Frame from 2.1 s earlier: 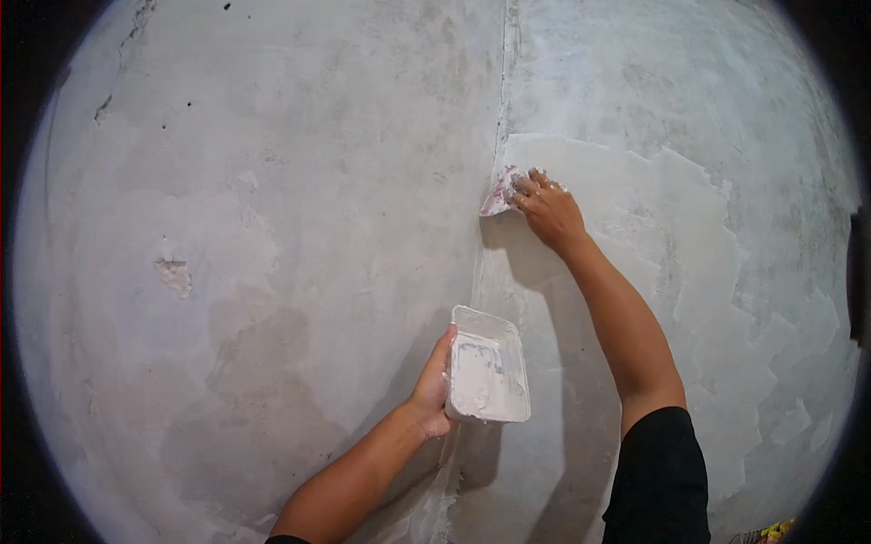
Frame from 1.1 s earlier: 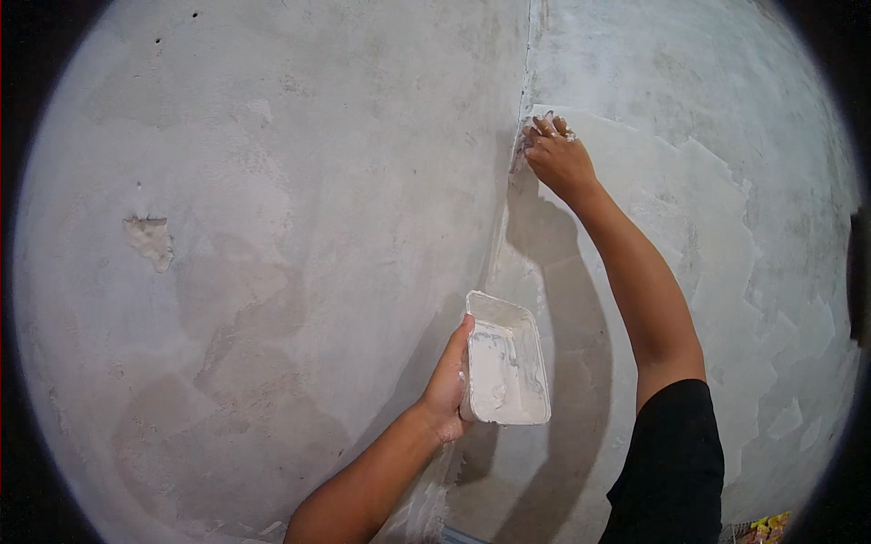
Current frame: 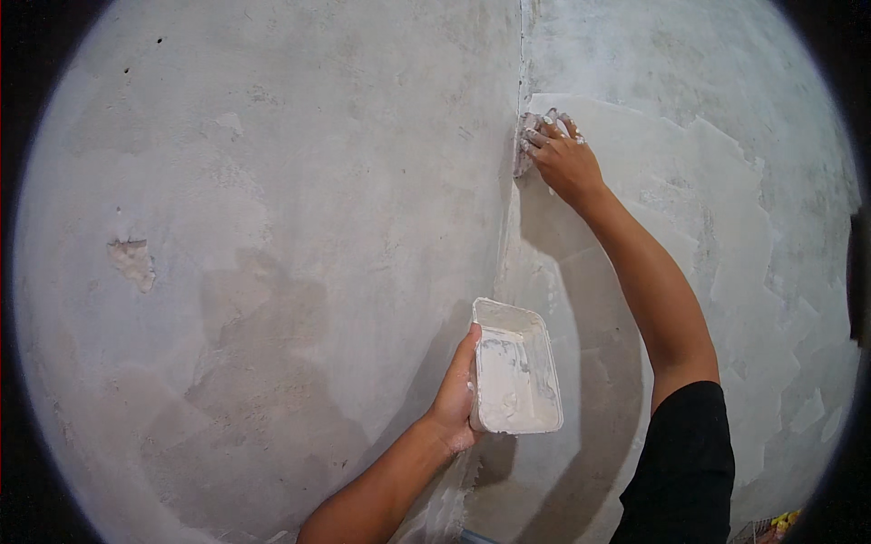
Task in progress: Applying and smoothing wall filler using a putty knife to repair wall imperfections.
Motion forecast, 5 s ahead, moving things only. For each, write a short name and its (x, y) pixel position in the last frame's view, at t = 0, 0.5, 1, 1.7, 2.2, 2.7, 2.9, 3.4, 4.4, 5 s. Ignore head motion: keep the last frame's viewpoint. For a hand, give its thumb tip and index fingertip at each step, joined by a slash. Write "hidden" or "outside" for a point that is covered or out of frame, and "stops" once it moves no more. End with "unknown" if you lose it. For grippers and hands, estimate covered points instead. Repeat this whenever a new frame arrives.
plastic tub of wall filler: (516, 370) (512, 371) (510, 373) (514, 373) (520, 372) (515, 369) (518, 370) (510, 372) (507, 372) (504, 387)
red putty knife: (528, 143) (550, 130) (528, 144) (546, 166) (528, 167) (540, 159) (562, 151) (525, 182) (514, 171) (535, 198)
left hand: (475, 323)/(531, 335) (471, 329)/(525, 336) (470, 330)/(524, 337) (469, 329)/(527, 335) (475, 330)/(529, 335) (465, 326)/(525, 330) (472, 327)/(529, 334) (468, 327)/(518, 334) (461, 327)/(513, 331) (458, 348)/(507, 345)
right hand: (538, 154)/(531, 149) (555, 142)/(559, 147) (547, 148)/(539, 150) (558, 180)/(558, 184) (533, 183)/(534, 181) (566, 160)/(560, 154) (588, 154)/(578, 140) (534, 176)/(543, 168) (520, 181)/(526, 181) (546, 207)/(546, 208)

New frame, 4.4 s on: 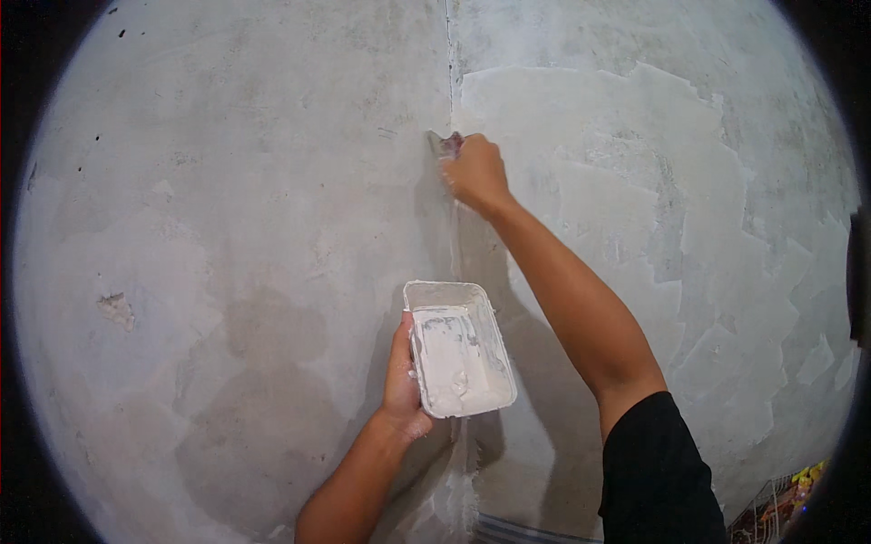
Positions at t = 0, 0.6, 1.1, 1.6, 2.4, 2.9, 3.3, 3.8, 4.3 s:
plastic tub of wall filler: (457, 350) (454, 364) (344, 421) (326, 444) (341, 460) (336, 456) (340, 451) (338, 455) (354, 461)
red putty knife: (445, 152) (469, 175) (390, 222) (438, 373) (473, 440) (454, 460) (431, 450) (486, 445) (458, 483)
left hand: (403, 313)/(461, 309) (398, 334)/(455, 323) (246, 390)/(332, 360) (254, 438)/(311, 400) (281, 470)/(315, 437) (279, 465)/(308, 439) (278, 450)/(315, 426) (275, 470)/(309, 439) (303, 481)/(336, 450)
right hand: (451, 161)/(461, 159) (481, 181)/(485, 182) (402, 234)/(406, 232) (445, 378)/(443, 364) (479, 459)/(480, 441) (452, 485)/(446, 473) (454, 484)/(432, 457) (483, 429)/(459, 430) (458, 470)/(431, 473)

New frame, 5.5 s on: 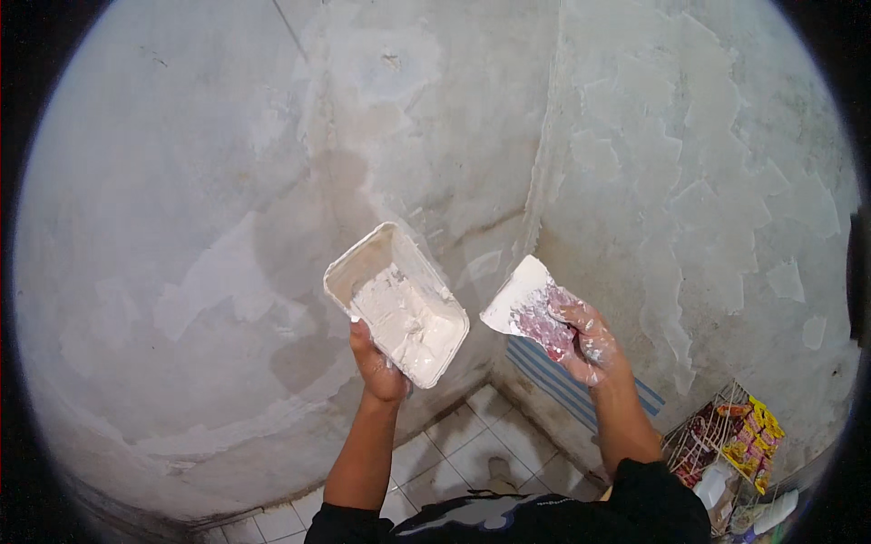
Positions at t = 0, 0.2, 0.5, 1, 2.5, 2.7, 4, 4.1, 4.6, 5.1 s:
plastic tub of wall filler: (396, 303) (385, 294) (370, 322) (367, 329) (319, 379) (317, 370) (309, 275) (304, 285) (417, 287) (579, 237)
red putty knife: (531, 307) (534, 287) (543, 284) (517, 269) (379, 263) (373, 275) (386, 269) (389, 267) (547, 147) (709, 146)
left hand: (346, 319)/(383, 285) (321, 318)/(369, 263) (304, 389)/(336, 292) (328, 424)/(324, 310) (310, 430)/(275, 364) (308, 420)/(270, 351) (283, 304)/(299, 259) (280, 314)/(300, 266) (320, 286)/(388, 223) (503, 164)/(561, 152)
right hand: (562, 309)/(540, 294) (560, 290)/(543, 269) (576, 282)/(557, 258) (544, 265)/(524, 244) (397, 242)/(384, 249) (392, 262)/(378, 267) (411, 273)/(393, 270) (417, 272)/(394, 266) (576, 172)/(541, 147) (725, 172)/(707, 151)

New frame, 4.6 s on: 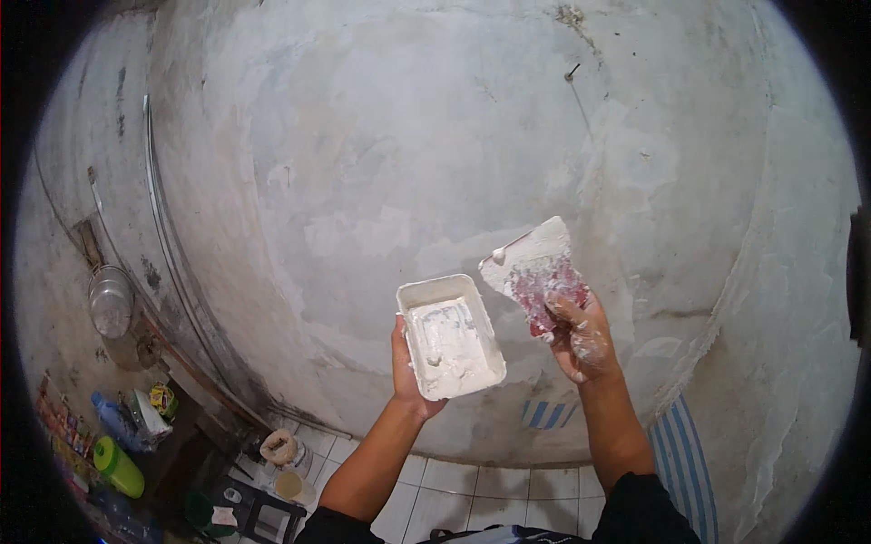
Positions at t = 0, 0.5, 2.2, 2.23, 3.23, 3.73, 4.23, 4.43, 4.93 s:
plastic tub of wall filler: (450, 337) (489, 329) (456, 323) (454, 324) (469, 329) (457, 329) (467, 326) (463, 323) (471, 327)
red putty knife: (538, 273) (610, 271) (560, 188) (562, 190) (579, 95) (551, 157) (553, 126) (545, 206) (611, 158)
left hand: (398, 316)/(452, 302) (421, 287)/(504, 280) (391, 302)/(454, 274) (390, 303)/(453, 275) (396, 309)/(465, 276) (388, 316)/(451, 277) (397, 311)/(462, 274) (389, 311)/(455, 274) (399, 306)/(474, 273)
right hand: (552, 293)/(545, 272) (635, 296)/(619, 276) (588, 212)/(577, 205) (591, 213)/(582, 207) (612, 122)/(601, 120) (546, 188)/(562, 193) (574, 144)/(582, 148) (584, 211)/(586, 211) (621, 188)/(619, 187)

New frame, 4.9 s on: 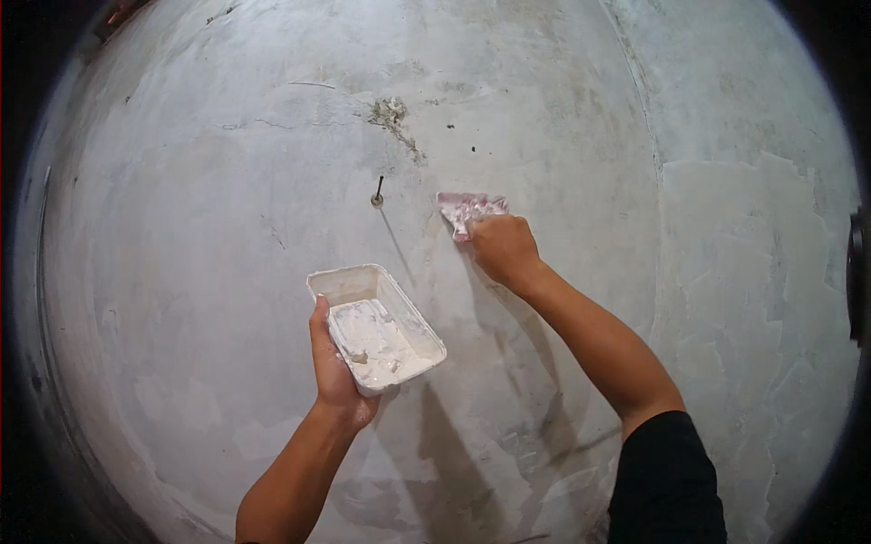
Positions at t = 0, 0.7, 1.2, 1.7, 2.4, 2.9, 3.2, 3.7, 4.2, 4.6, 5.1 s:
plastic tub of wall filler: (376, 328) (371, 328) (364, 333) (373, 330) (371, 332) (379, 355) (381, 379) (379, 384) (378, 383) (382, 385) (387, 388)
red putty knife: (470, 212) (450, 222) (430, 207) (444, 156) (445, 230) (471, 306) (489, 350) (468, 418) (464, 422) (488, 391) (472, 431)
left hand: (320, 300)/(375, 290) (316, 301)/(366, 292) (312, 314)/(354, 301) (316, 309)/(361, 297) (319, 305)/(363, 299) (334, 333)/(383, 338) (335, 366)/(374, 373) (344, 366)/(360, 381) (335, 360)/(364, 379) unknown
right hand: (481, 231)/(480, 233) (463, 235)/(465, 235) (408, 226)/(419, 239) (460, 178)/(456, 178) (447, 249)/(456, 257) (471, 312)/(471, 312) (491, 355)/(490, 352) (463, 431)/(465, 430) (472, 438)/(470, 429) (491, 410)/(491, 400) (470, 451)/(471, 436)

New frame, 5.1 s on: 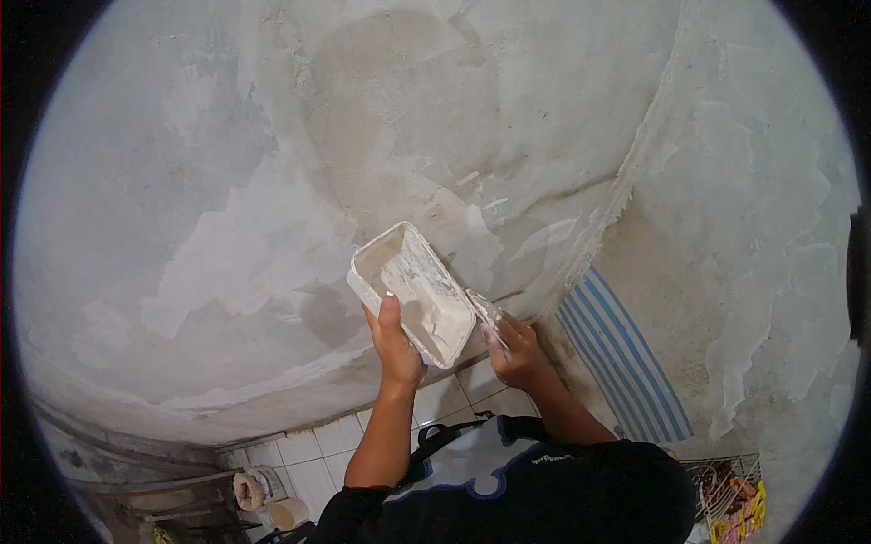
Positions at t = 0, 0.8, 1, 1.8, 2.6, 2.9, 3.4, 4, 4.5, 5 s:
plastic tub of wall filler: (412, 295) (419, 294) (415, 293) (429, 305) (425, 318) (430, 305) (414, 317) (386, 326) (322, 323) (298, 323)
red putty knife: (487, 318) (532, 323) (492, 326) (463, 318) (441, 326) (446, 320) (514, 267) (496, 211) outside (332, 9)
left hand: (377, 298)/(392, 273) (376, 326)/(395, 284) (372, 329)/(402, 286) (384, 308)/(431, 284) (377, 316)/(427, 290) (384, 304)/(431, 283) (349, 305)/(408, 282) (343, 326)/(378, 285) (277, 369)/(288, 262) (250, 374)/(254, 268)
right hand: (487, 337)/(488, 327) (541, 334)/(543, 318) (500, 345)/(502, 329) (474, 326)/(494, 313) (446, 333)/(456, 312) (459, 321)/(463, 297) (529, 278)/(527, 243) (506, 215)/(502, 200) (361, 39)/(358, 28) (367, 25)/(369, 22)

